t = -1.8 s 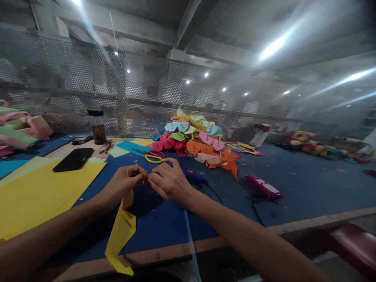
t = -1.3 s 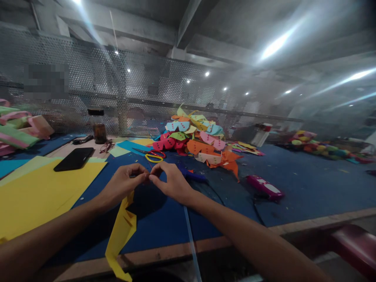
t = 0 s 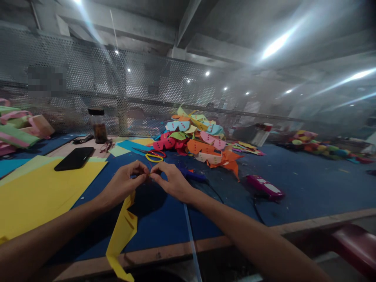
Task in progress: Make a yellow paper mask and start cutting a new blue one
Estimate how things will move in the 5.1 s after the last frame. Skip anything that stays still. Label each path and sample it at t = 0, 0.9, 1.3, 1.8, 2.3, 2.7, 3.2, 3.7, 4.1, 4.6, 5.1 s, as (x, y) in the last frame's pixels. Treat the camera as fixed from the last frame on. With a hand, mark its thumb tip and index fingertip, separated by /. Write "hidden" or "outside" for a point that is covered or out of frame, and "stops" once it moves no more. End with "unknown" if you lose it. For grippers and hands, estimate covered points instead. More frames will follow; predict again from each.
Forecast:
yellow paper mask glasses with blue dots: (125, 225) (126, 222) (127, 221) (131, 216) (127, 210) (112, 208) (119, 198) (141, 171) (149, 160) (150, 164) (151, 167)
left hand: (149, 174)/(149, 174) (150, 170)/(150, 172) (148, 169)/(149, 171) (149, 167)/(149, 170) (148, 167)/(149, 167) (149, 171)/(150, 171) (146, 166)/(152, 170) (133, 157)/(140, 157) (127, 156)/(132, 150) (134, 156)/(135, 155) (137, 159)/(135, 158)
right hand: (151, 175)/(151, 176) (153, 171)/(152, 174) (153, 171)/(153, 174) (158, 166)/(158, 170) (159, 162)/(157, 168) (153, 172)/(149, 172) (154, 175)/(151, 174) (167, 157)/(166, 154) (174, 150)/(173, 147) (170, 153)/(169, 153) (165, 160)/(165, 161)

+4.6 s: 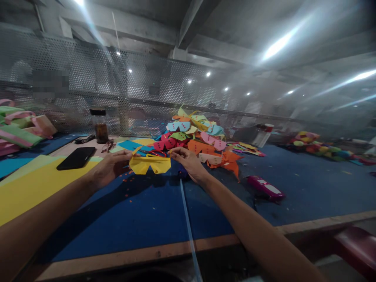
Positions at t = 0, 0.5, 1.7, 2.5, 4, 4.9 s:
yellow paper mask glasses with blue dots: (150, 164) (151, 167) (153, 177) (153, 178) (151, 170) (150, 169)
left hand: (135, 156)/(136, 155) (137, 159)/(135, 158) (140, 171)/(137, 169) (141, 172)/(138, 169) (140, 166)/(136, 164) (141, 163)/(145, 162)
right hand: (170, 153)/(169, 153) (166, 160)/(165, 161) (162, 169)/(163, 168) (162, 170)/(162, 168) (163, 164)/(164, 162) (165, 162)/(165, 159)

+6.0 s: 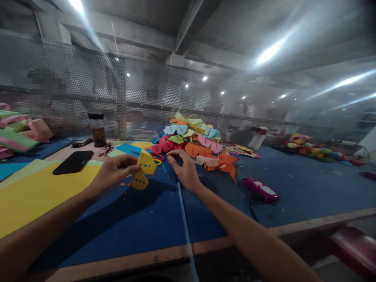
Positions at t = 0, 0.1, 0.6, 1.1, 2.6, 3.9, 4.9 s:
yellow paper mask glasses with blue dots: (143, 169) (144, 171) (146, 178) (150, 177) (148, 165) stops
left hand: (143, 166)/(142, 163) (143, 168)/(143, 165) (147, 176)/(147, 175) (146, 173)/(147, 172) (134, 158)/(133, 156) stops
right hand: (169, 156)/(167, 156) (168, 158)/(165, 156) (158, 169)/(152, 160) (159, 168)/(157, 168) (167, 158)/(167, 161) stops

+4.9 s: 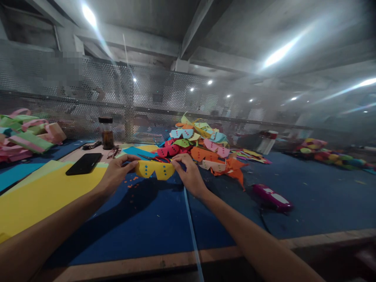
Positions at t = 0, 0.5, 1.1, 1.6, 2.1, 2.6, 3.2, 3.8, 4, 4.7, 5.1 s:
right hand: (174, 161)/(173, 163) (173, 163)/(170, 163) (173, 164)/(171, 164) (173, 164)/(171, 164) (173, 163)/(173, 162) (177, 157)/(175, 156) (177, 157)/(177, 155) (179, 156)/(178, 159) (179, 156)/(178, 157) (178, 161)/(176, 160) (176, 166)/(173, 164)

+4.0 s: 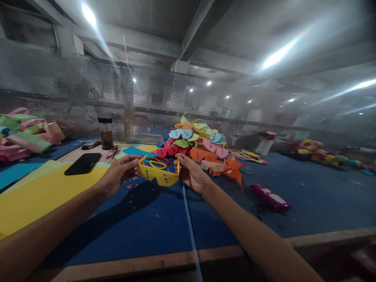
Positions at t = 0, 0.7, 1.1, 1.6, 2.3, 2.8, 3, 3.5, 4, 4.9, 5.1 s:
right hand: (178, 157)/(177, 157) (177, 161)/(175, 160) (175, 166)/(173, 164) (174, 166)/(173, 168) (172, 170)/(173, 173) (172, 168)/(172, 171) (172, 167)/(174, 171) (171, 168)/(173, 173) (173, 166)/(174, 169) (173, 169)/(171, 167) (173, 170)/(171, 167)

